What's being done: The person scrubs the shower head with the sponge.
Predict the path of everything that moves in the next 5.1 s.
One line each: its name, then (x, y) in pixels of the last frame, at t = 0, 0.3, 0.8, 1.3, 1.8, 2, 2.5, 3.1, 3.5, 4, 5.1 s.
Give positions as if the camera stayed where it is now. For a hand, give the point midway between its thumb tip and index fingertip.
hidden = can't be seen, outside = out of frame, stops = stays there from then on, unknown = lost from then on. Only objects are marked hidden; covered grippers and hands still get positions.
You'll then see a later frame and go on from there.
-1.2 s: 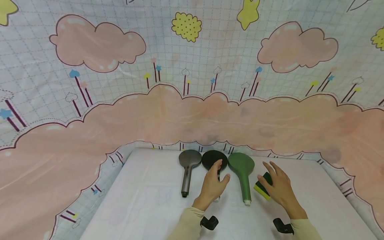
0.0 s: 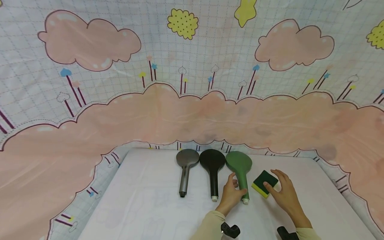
green shower head: (240, 168) (240, 168) (240, 169) (241, 169) (244, 163) (244, 161) (243, 160) (243, 159) (241, 157) (235, 153) (222, 155)
green and yellow sponge: (264, 183) (264, 183) (264, 183) (265, 185) (266, 185) (266, 185) (267, 184) (267, 185) (269, 185) (272, 178) (271, 167)
left hand: (237, 180) (239, 182) (239, 182) (241, 185) (241, 183) (241, 182) (236, 182) (232, 182) (226, 181) (220, 175) (203, 174)
right hand: (263, 176) (263, 177) (262, 177) (262, 177) (259, 180) (259, 182) (255, 183) (257, 183) (257, 180) (256, 173) (247, 166)

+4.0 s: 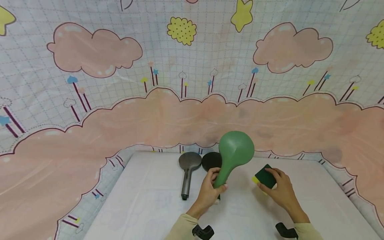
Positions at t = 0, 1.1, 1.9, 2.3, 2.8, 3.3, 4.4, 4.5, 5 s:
green shower head: (233, 155) (220, 157) (216, 156) (216, 156) (216, 157) stops
green and yellow sponge: (265, 177) (253, 168) (238, 167) (237, 167) (242, 163) (236, 167) (245, 158) (246, 158) (239, 162)
left hand: (221, 177) (204, 176) (200, 176) (199, 176) (198, 178) (200, 178) (199, 182) stops
right hand: (258, 176) (248, 168) (230, 170) (229, 171) (235, 166) (229, 172) (239, 161) (239, 161) (233, 165)

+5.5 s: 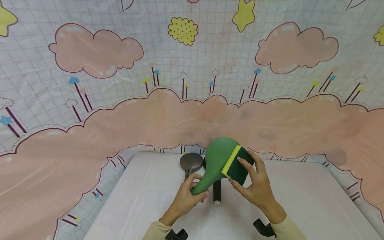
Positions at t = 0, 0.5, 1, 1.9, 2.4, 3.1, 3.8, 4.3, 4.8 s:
green shower head: (217, 162) (220, 164) (220, 164) (217, 164) (218, 165) (219, 167) (219, 167) (221, 171) (220, 171)
green and yellow sponge: (238, 165) (244, 160) (246, 159) (237, 166) (243, 159) (241, 160) (239, 163) (246, 162) (246, 163)
right hand: (231, 169) (238, 163) (239, 163) (230, 171) (238, 163) (235, 164) (234, 168) (242, 163) (243, 164)

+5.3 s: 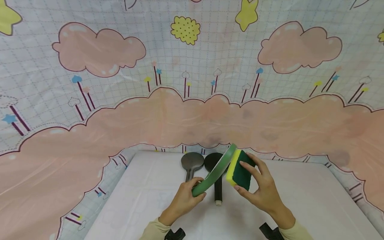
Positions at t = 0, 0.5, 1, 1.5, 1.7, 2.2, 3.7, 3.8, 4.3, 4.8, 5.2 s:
green shower head: (220, 167) (220, 166) (220, 165) (219, 162) (219, 161) (221, 159) (218, 152) (218, 152) (214, 150) stops
green and yellow sponge: (240, 169) (236, 169) (242, 161) (242, 160) (241, 160) (238, 162) (228, 170) (227, 172) (220, 177) (221, 178) (222, 174)
left hand: (201, 187) (202, 183) (201, 183) (201, 182) (203, 182) (207, 180) (206, 173) (206, 173) stops
right hand: (234, 175) (229, 173) (237, 166) (236, 166) (235, 166) (232, 168) (221, 176) (219, 178) (213, 183) (213, 184) (214, 181)

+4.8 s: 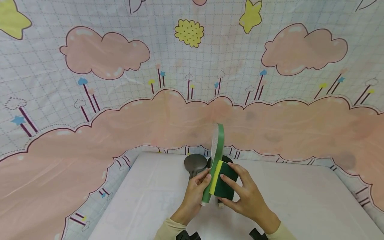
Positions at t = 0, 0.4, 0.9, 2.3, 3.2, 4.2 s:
green shower head: (217, 153) (218, 153) (218, 153) (216, 153) (221, 155) (224, 157)
green and yellow sponge: (224, 180) (225, 177) (225, 176) (225, 182) (228, 177) (233, 173)
left hand: (208, 171) (207, 173) (206, 173) (210, 172) (211, 178) (213, 185)
right hand: (216, 187) (217, 183) (217, 183) (217, 188) (220, 183) (226, 179)

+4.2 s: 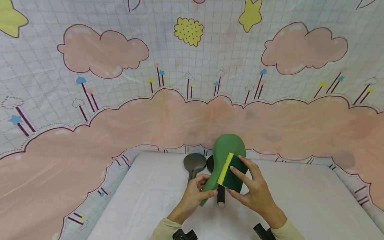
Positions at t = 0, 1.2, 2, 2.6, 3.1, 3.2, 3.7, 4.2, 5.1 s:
green and yellow sponge: (232, 173) (234, 172) (239, 168) (240, 166) (244, 165) (244, 165) (242, 165) (245, 165) (248, 165)
right hand: (225, 179) (226, 178) (231, 176) (233, 172) (236, 169) (236, 171) (234, 170) (236, 168) (241, 167)

